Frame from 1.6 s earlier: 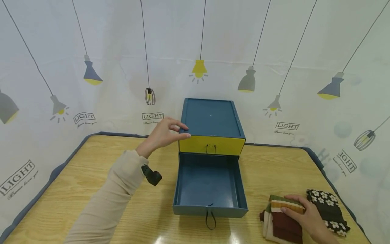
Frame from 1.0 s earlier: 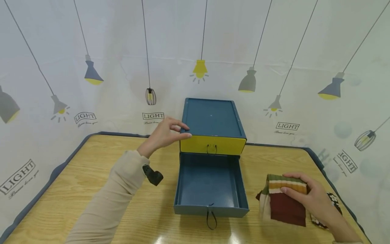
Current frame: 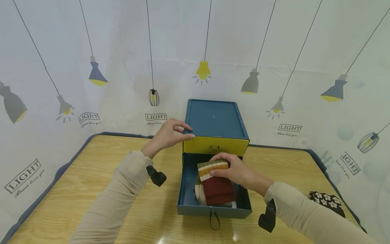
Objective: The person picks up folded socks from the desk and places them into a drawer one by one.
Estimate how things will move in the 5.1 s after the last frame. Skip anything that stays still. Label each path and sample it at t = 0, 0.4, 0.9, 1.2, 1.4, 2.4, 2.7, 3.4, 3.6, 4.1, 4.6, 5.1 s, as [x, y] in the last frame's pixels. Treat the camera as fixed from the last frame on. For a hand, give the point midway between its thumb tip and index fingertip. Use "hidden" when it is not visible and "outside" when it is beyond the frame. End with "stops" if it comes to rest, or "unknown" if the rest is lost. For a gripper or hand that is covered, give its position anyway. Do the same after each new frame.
blue drawer with loop handle: [214, 189] [214, 189] [214, 189] [214, 189] [214, 189] [214, 189] [214, 189] [213, 169] [212, 163] stops
right hand: [211, 164] [207, 165] [208, 168] [212, 166] [215, 167] [216, 221] [216, 221] [214, 182] [214, 174] [216, 170] [210, 175] [212, 181]

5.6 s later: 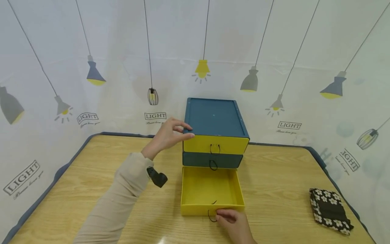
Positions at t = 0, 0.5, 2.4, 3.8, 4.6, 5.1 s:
black floral folded socks: [330, 211] [330, 211] hidden [316, 205] [249, 190] [217, 196]
right hand: [215, 209] [215, 227] unknown

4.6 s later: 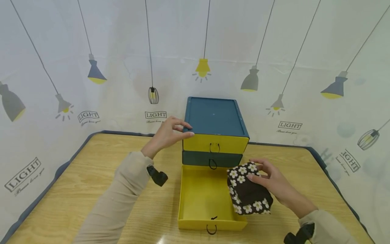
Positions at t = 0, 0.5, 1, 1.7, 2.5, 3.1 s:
black floral folded socks: [249, 190] [216, 196] [211, 197] stops
right hand: [247, 165] [219, 173] [213, 176] [213, 178] [220, 219] [212, 225]

